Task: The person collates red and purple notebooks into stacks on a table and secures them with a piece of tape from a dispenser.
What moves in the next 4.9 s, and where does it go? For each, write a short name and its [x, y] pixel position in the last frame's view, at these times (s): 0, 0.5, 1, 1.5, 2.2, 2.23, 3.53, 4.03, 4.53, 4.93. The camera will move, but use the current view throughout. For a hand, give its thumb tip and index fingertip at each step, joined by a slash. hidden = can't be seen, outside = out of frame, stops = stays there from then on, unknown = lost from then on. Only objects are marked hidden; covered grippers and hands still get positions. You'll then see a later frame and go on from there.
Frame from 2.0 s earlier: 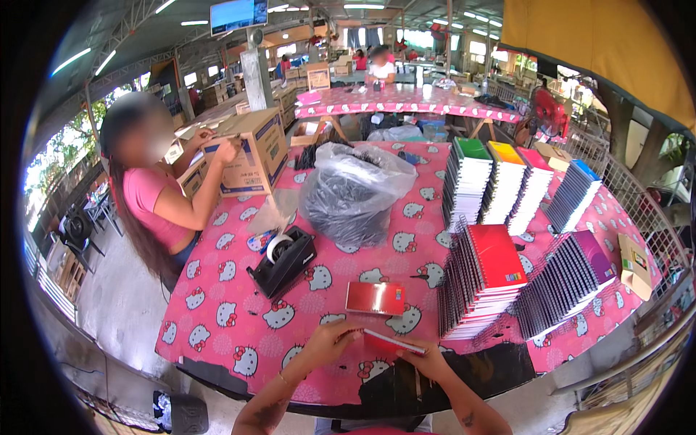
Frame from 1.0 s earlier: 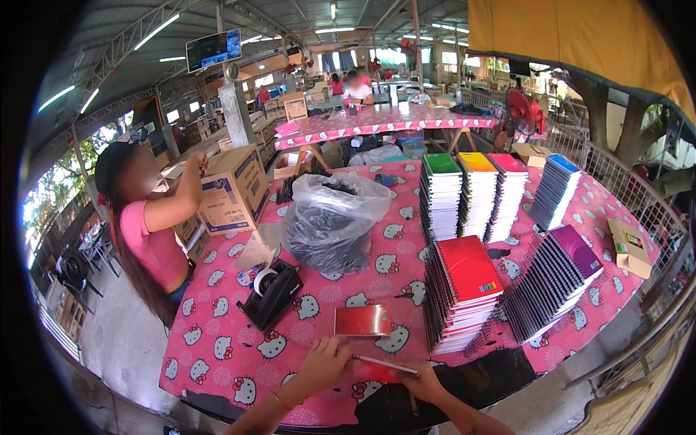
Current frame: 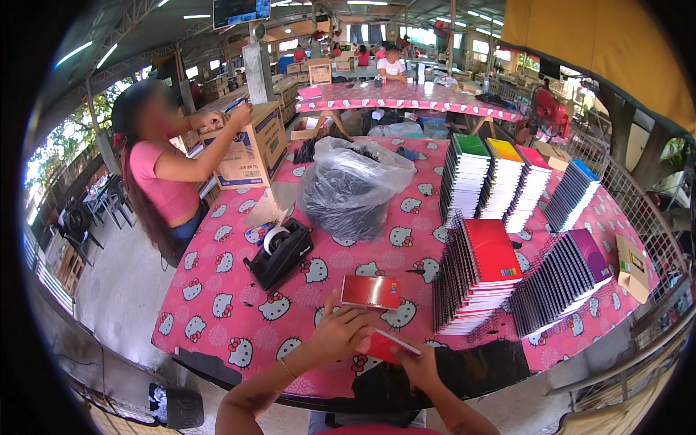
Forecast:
red notebook: [388, 346] [389, 352] [390, 357] [395, 348] [393, 346] [398, 346] [384, 343] [403, 344] [401, 341] [507, 232]
left hand: [373, 334]/[371, 316] [369, 346]/[372, 335] [368, 357]/[369, 345] [385, 353]/[374, 319] [397, 352]/[384, 310] [398, 360]/[387, 318] [402, 360]/[402, 334] [399, 347]/[402, 336] [392, 348]/[394, 332] [509, 223]/[514, 197]
right hand: [394, 350]/[394, 336] [399, 355]/[395, 341] [397, 360]/[393, 347] [395, 351]/[394, 339] [394, 354]/[390, 344] [396, 352]/[392, 342] [388, 350]/[386, 341] [412, 353]/[411, 347] [415, 341]/[426, 319] [523, 242]/[526, 205]

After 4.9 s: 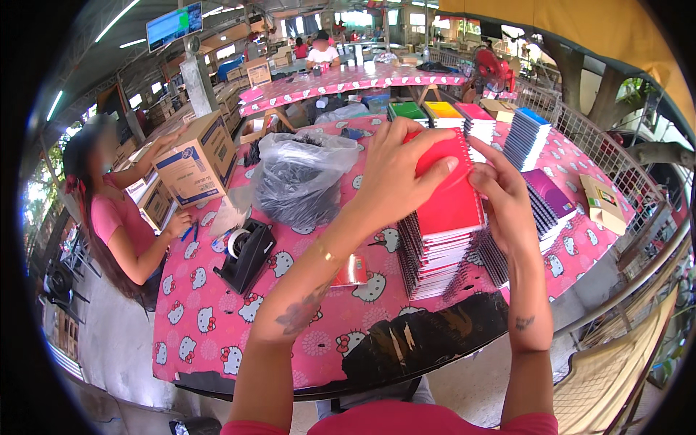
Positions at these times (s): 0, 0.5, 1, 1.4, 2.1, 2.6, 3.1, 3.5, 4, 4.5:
red notebook: [445, 183] [437, 202] stops
red notebook: [348, 271] [341, 273] [340, 275] [369, 314] [370, 313] [369, 312] [363, 309] [361, 309] [363, 313] [365, 318]
left hand: [446, 174]/[446, 149] [350, 263]/[353, 251] [343, 301]/[349, 284] [269, 277]/[264, 273] [280, 275]/[273, 275] [298, 292]/[292, 284] [311, 302]/[308, 289] [325, 310]/[324, 301] [332, 312]/[330, 304] [341, 313]/[334, 296]
right hand: [465, 189]/[463, 155] [488, 234]/[490, 210] [369, 309]/[367, 300] [378, 314]/[375, 305] [378, 316]/[375, 307] [378, 317]/[375, 308] [371, 317]/[368, 307] stops

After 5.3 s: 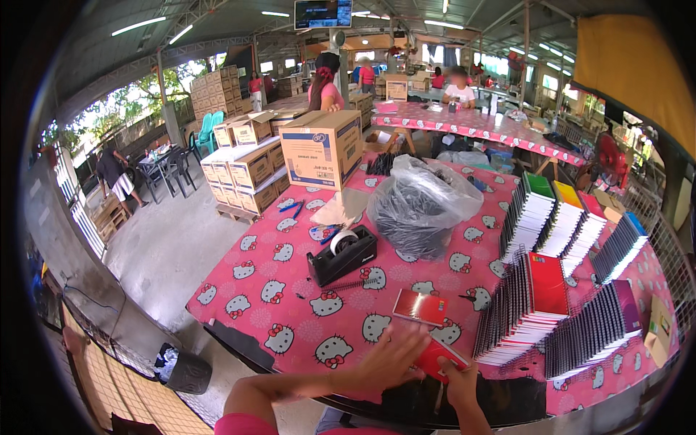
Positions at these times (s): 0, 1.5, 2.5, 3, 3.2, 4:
red notebook: [438, 359] [433, 343] [440, 351] [442, 355] [439, 356] [555, 258]
left hand: [426, 366]/[427, 326] [436, 381]/[445, 344] [437, 353]/[443, 344] [438, 354]/[445, 343] [437, 356]/[445, 345] [515, 274]/[541, 269]
right hand: [438, 359]/[438, 348] [432, 358]/[432, 348] [449, 357]/[450, 348] [455, 360]/[456, 358] [455, 354]/[456, 355] [581, 327]/[581, 310]

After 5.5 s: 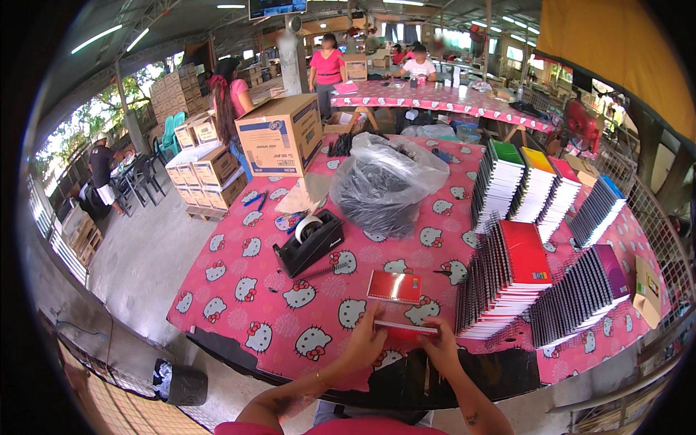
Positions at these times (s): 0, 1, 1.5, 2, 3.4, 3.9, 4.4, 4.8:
left hand: [385, 326]/[384, 301] [379, 329]/[379, 315] [383, 329]/[384, 319] [366, 321]/[368, 310] [389, 336]/[387, 315] [396, 336]/[396, 305] [408, 341]/[400, 303] [393, 335]/[402, 325]
right hand: [417, 338]/[421, 325] [416, 337]/[416, 329] [414, 341]/[411, 326] [413, 341]/[411, 328] [416, 338]/[415, 325] [420, 335]/[419, 320] [416, 339]/[416, 324] [411, 346]/[408, 332]

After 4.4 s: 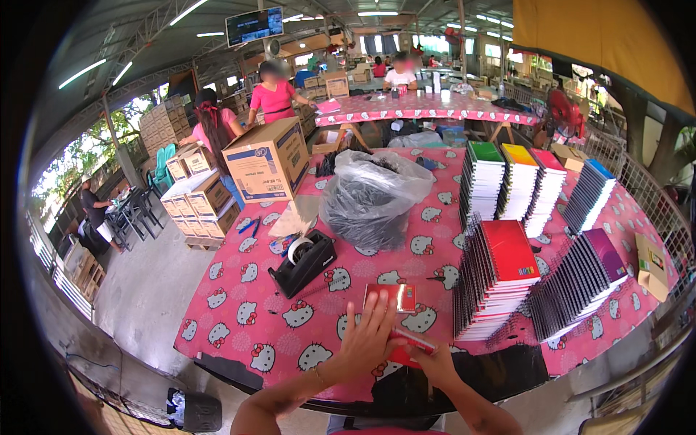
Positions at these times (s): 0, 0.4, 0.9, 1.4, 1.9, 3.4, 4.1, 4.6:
left hand: [404, 349]/[392, 313] [389, 345]/[396, 334] [389, 350]/[397, 340] [400, 349]/[399, 339] [400, 355]/[399, 343] [409, 357]/[410, 327] [415, 340]/[420, 329] [415, 344]/[420, 334]
right hand: [412, 346]/[411, 332] [408, 354]/[404, 341] [408, 355]/[405, 347] [409, 356]/[407, 345] [408, 358]/[405, 349] [408, 344]/[405, 335] [410, 350]/[408, 337] [437, 347]/[437, 341]

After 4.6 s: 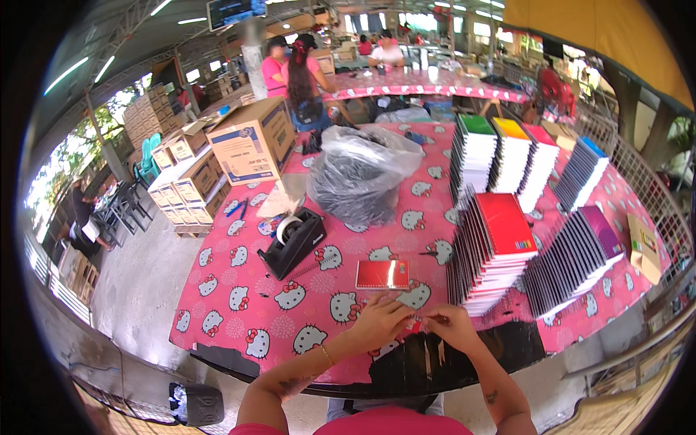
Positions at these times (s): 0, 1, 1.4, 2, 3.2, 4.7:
red notebook: [413, 324] [508, 203] [524, 203] [541, 184] [505, 220] [505, 220]
red notebook: [383, 274] [383, 274] [383, 274] [383, 274] [397, 322] [399, 312]
left hand: [410, 321]/[414, 311] [476, 205]/[485, 190] [536, 178]/[545, 151] [535, 173]/[549, 135] [397, 347]/[397, 304] [384, 315]/[384, 299]
right hand: [432, 324]/[431, 317] [532, 257]/[540, 244] [541, 201]/[547, 179] [557, 201]/[564, 174] [432, 372]/[429, 347] [403, 319]/[401, 304]

